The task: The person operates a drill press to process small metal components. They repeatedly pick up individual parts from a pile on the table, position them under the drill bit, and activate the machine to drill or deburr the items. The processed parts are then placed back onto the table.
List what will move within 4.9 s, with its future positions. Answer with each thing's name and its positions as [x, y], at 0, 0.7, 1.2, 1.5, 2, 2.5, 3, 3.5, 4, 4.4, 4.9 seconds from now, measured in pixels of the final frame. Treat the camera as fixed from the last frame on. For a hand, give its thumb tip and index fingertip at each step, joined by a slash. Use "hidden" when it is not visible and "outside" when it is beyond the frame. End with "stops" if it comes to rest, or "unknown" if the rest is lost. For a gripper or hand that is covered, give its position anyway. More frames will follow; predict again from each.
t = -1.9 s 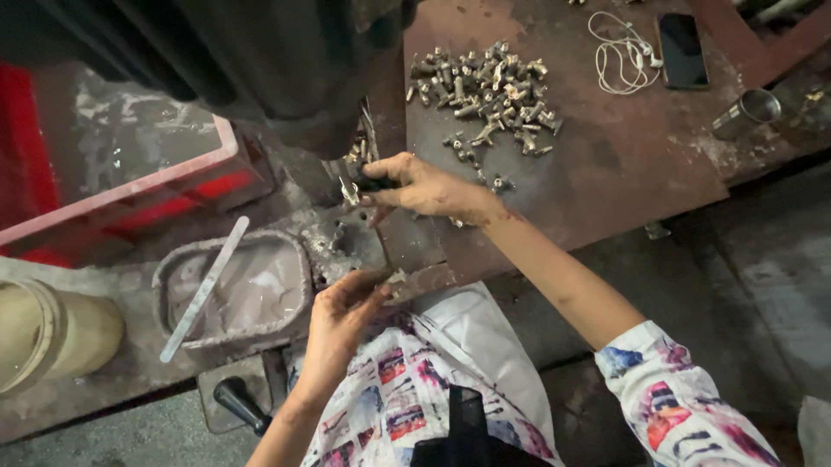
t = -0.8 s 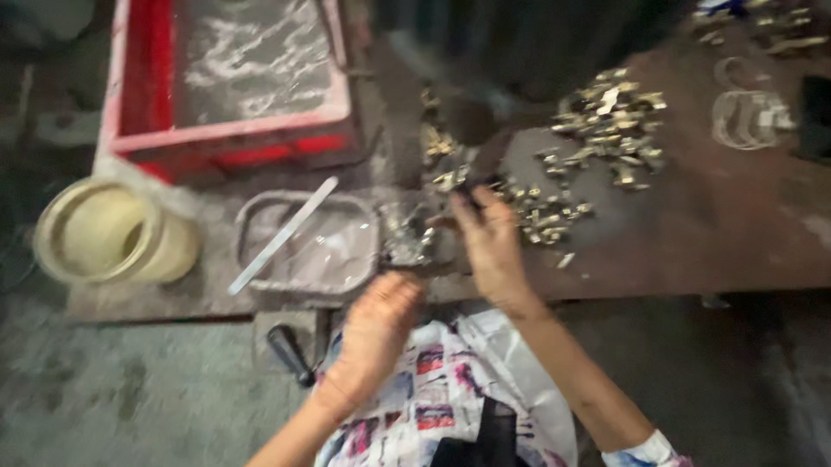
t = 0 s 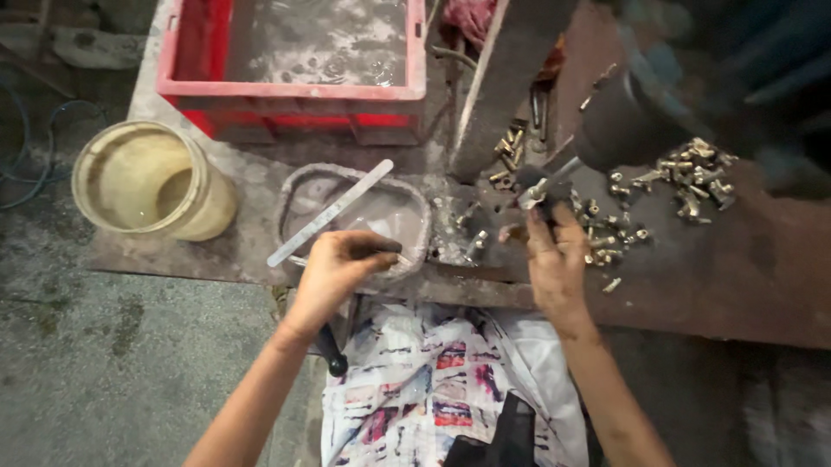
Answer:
black rubber holder: [545, 189] [541, 203] [546, 201] [544, 201] [539, 205] [535, 202] [535, 202] [537, 205] [506, 256] [495, 317] [533, 242]
brass valve body: [532, 195] [532, 205] [536, 199] [531, 197] [526, 201] [523, 201] [528, 202] [527, 208] [492, 245] hidden hidden
brass valve body: [478, 241] [478, 241] [478, 241] [478, 241] [478, 241] [478, 241] [478, 241] [478, 241] [478, 241] [478, 241] [522, 235]
small brass pin: [401, 259] [469, 274] [468, 262] hidden hidden hidden hidden [451, 280] hidden hidden hidden
left hand: [392, 259]/[398, 249] [464, 291]/[461, 279] [467, 275]/[468, 243] [469, 270]/[476, 236] [500, 297]/[499, 201] [497, 249]/[496, 216] [476, 229]/[481, 204] [456, 292]/[447, 266] [488, 243]/[512, 214] [464, 329]/[469, 320] [523, 258]/[521, 226]
right hand: [536, 209]/[528, 188] [537, 216]/[527, 202] [538, 218]/[525, 209] [534, 221]/[525, 209] [532, 223]/[520, 209] [528, 217]/[517, 204] [525, 219]/[512, 208] [530, 224]/[521, 205] [506, 261]/[504, 253] [517, 334]/[508, 321] [520, 256]/[526, 226]

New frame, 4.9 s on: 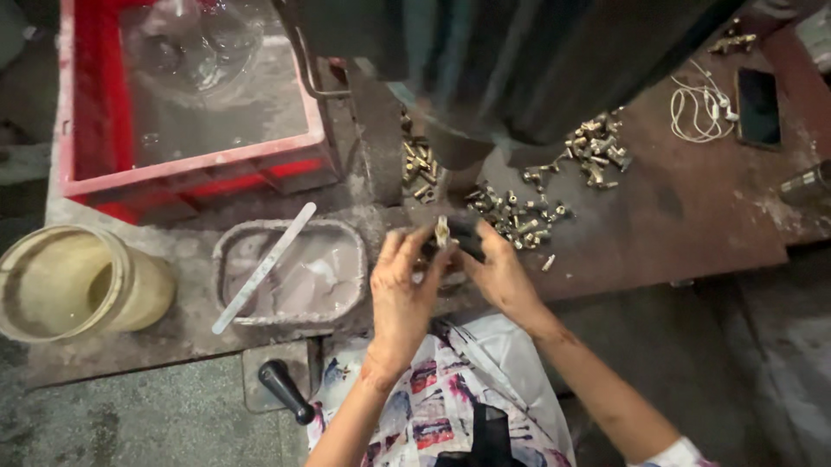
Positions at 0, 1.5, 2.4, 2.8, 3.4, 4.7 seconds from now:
black rubber holder: [460, 236] [457, 199] [452, 195] [448, 192] [445, 194] [440, 193]
brass valve body: [441, 233] [466, 203] [443, 204] [431, 207] [425, 210] [410, 198]
brass valve body: hidden [470, 271] [438, 255] stops
small brass pin: hidden [506, 257] hidden hidden hidden [377, 282]
left hand: [444, 255]/[432, 227] [475, 286]/[496, 248] [484, 271]/[471, 253] [492, 282]/[485, 261] [501, 301]/[508, 281] [365, 299]/[365, 285]
right hand: [451, 252]/[450, 223] [450, 219]/[435, 202] [445, 209]/[431, 199] [448, 211]/[435, 202] [451, 211]/[436, 194] [437, 209]/[428, 197]

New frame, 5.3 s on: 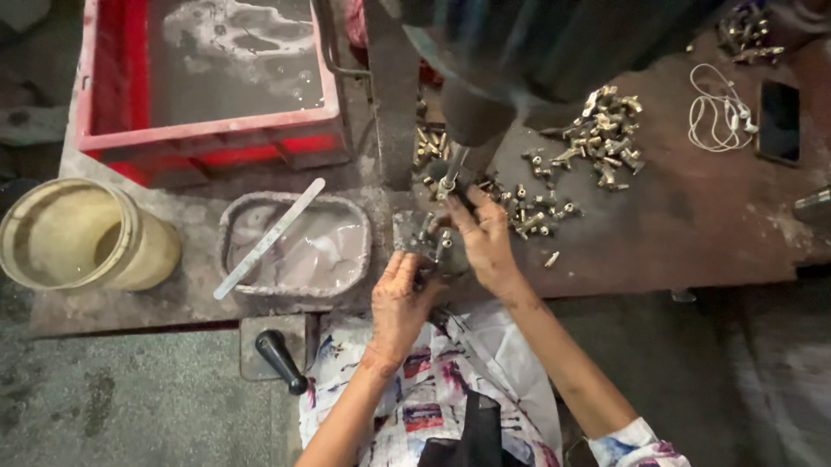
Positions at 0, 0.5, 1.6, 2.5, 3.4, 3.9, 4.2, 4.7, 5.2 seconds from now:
black rubber holder: [454, 183] [457, 178] [463, 228] [464, 202] [451, 181] [463, 162] [465, 160] [458, 170] [465, 185]
brass valve body: [447, 185] [447, 180] [438, 221] hidden hidden hidden hidden hidden hidden
brass valve body: [445, 241] [445, 241] hidden [445, 202] [424, 186] [435, 173] [436, 164] [435, 168] [455, 176]
brass valve body: hidden hidden hidden hidden hidden [513, 261] [446, 226] [436, 237] [436, 237]
small brass pin: [409, 237] [431, 218] hidden hidden hidden hidden hidden hidden hidden
small brass pin: [552, 258] [552, 258] [552, 258] [552, 258] [552, 258] [546, 248] [543, 242] [538, 232] [459, 247]
left hand: [439, 281]/[428, 264] [429, 231]/[422, 216] [427, 250]/[429, 226] [448, 214]/[445, 179] [517, 230]/[519, 220] [492, 267]/[493, 244] [456, 263]/[470, 234] [535, 263]/[549, 248] [350, 283]/[355, 264]
right hand: [451, 198]/[439, 188] [449, 195]/[442, 185] [453, 261]/[455, 241] [452, 214]/[445, 201] [440, 200]/[433, 187] [460, 186]/[441, 176] [460, 191]/[443, 180] [455, 184]/[436, 176] [453, 196]/[445, 188]

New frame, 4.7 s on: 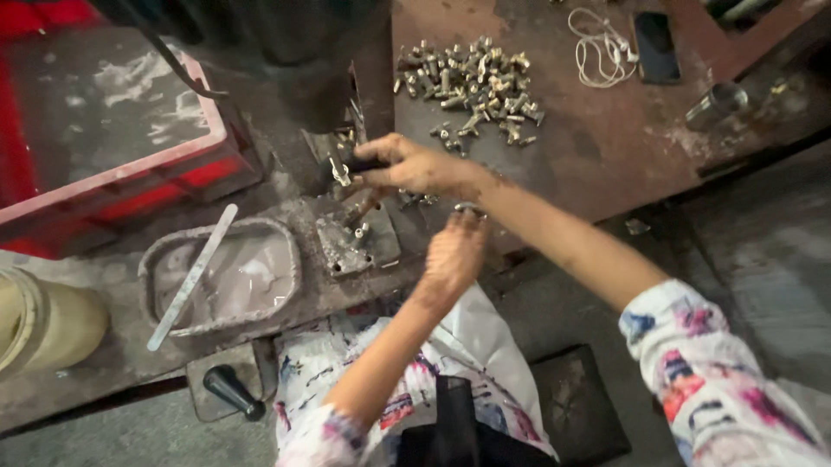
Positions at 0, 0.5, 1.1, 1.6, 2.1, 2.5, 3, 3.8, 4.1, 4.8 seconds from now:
black rubber holder: [353, 169] [365, 182] [347, 175] [354, 181] [349, 184] [354, 179] [350, 181] [380, 256] [378, 230] [364, 188]
brass valve body: [340, 171] [352, 176] [342, 182] [345, 185] [342, 187] [347, 183] [341, 186] [355, 244] [130, 103] hidden
brass valve body: [361, 233] [361, 233] [361, 233] [361, 233] [361, 233] [361, 233] [361, 233] hidden hidden [347, 185]
small brass pin: [465, 209] [388, 242] [270, 293] [335, 269] [327, 268] [320, 268] [312, 268] hidden hidden hidden
left hand: [469, 238]/[478, 221] [281, 306]/[281, 286] [265, 296]/[267, 285] [331, 285]/[326, 274] [336, 270]/[322, 259] [353, 234]/[349, 220] [323, 277]/[309, 253] [349, 266]/[351, 243] [213, 255]/[196, 226] [321, 214]/[308, 187]
right hand: [352, 183]/[335, 179] [357, 196]/[348, 190] [347, 194]/[335, 185] [350, 197]/[340, 190] [351, 198]/[338, 191] [357, 198]/[344, 188] [348, 196]/[334, 190] [379, 271]/[369, 250] [385, 253]/[376, 239] [356, 208]/[348, 201]

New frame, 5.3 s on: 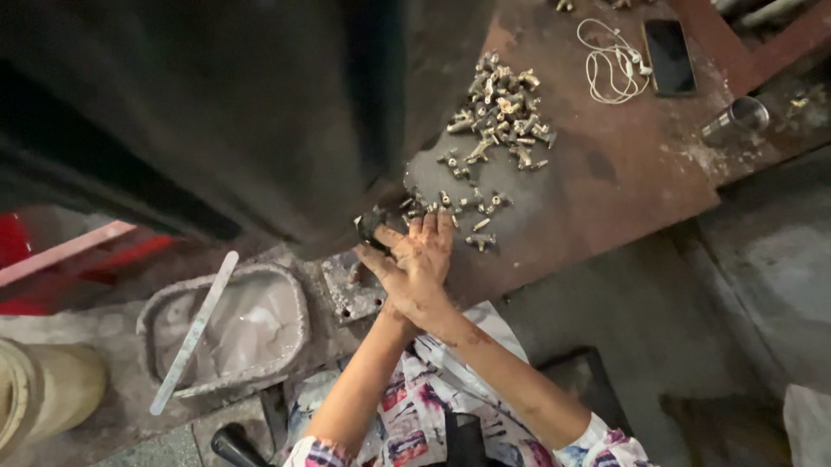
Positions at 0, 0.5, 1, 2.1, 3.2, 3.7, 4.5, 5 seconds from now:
black rubber holder: [375, 228] [350, 207] [350, 209] [358, 220] [432, 234] [458, 259] [380, 275] [350, 238]
brass valve body: [362, 228] [337, 219] [341, 212] [351, 213] hidden hidden [363, 283] [341, 239]
brass valve body: hidden [439, 354] [409, 287] [351, 300] stops
left hand: [437, 257]/[435, 236] [428, 329]/[436, 333] [413, 300]/[408, 260] [297, 348]/[291, 335] [338, 336]/[332, 327] [338, 295]/[329, 283] [362, 302]/[332, 273] [317, 273]/[293, 247]
right hand: [382, 229]/[400, 211] [354, 231]/[339, 227] [357, 235]/[339, 226] [348, 236]/[337, 231] [418, 248]/[425, 234] [442, 278]/[446, 260] [376, 296]/[366, 282] [346, 258]/[333, 239]

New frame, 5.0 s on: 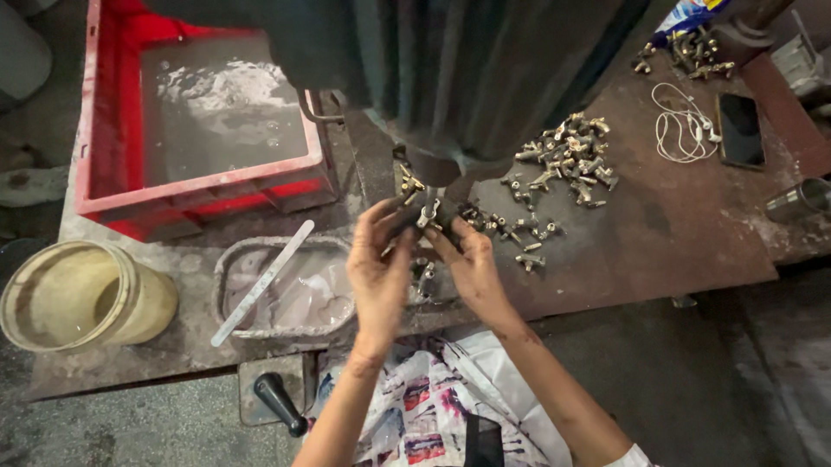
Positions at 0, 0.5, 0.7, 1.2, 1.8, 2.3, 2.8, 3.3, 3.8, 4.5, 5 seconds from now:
black rubber holder: [438, 215] [452, 212] [456, 214] [449, 214] [448, 208] [448, 262] [453, 263] [448, 235] [448, 222] [449, 194] [451, 191]
brass valve body: [427, 215] [436, 208] [444, 210] [438, 211] [437, 210] [436, 260] [358, 222] hidden hidden hidden hidden
brass valve body: [426, 272] [426, 272] [426, 272] [426, 272] [426, 272] [426, 272] [431, 249] [435, 226] [439, 214] [445, 197] [448, 194]
brass valve body: hidden hidden hidden hidden hidden hidden hidden hidden hidden [498, 278] [432, 237]
small brass pin: hidden hidden hidden [421, 251] [392, 281] hidden hidden hidden hidden hidden hidden
left hand: [408, 235]/[395, 206] [431, 283]/[428, 247] [427, 271]/[424, 243] [416, 270]/[412, 246] [400, 289]/[390, 262] [404, 255]/[415, 222] [322, 265]/[322, 246] [434, 249]/[428, 222] [471, 285]/[476, 265] [493, 295]/[484, 267] [430, 282]/[435, 259]
right hand: [431, 231]/[422, 214] [442, 223]/[434, 219] [447, 228]/[438, 220] [444, 228]/[433, 222] [441, 223]/[429, 217] [450, 255]/[452, 243] [455, 287]/[450, 272] [444, 250]/[439, 234] [432, 222]/[430, 219] [448, 213]/[431, 209] [449, 209]/[431, 200]

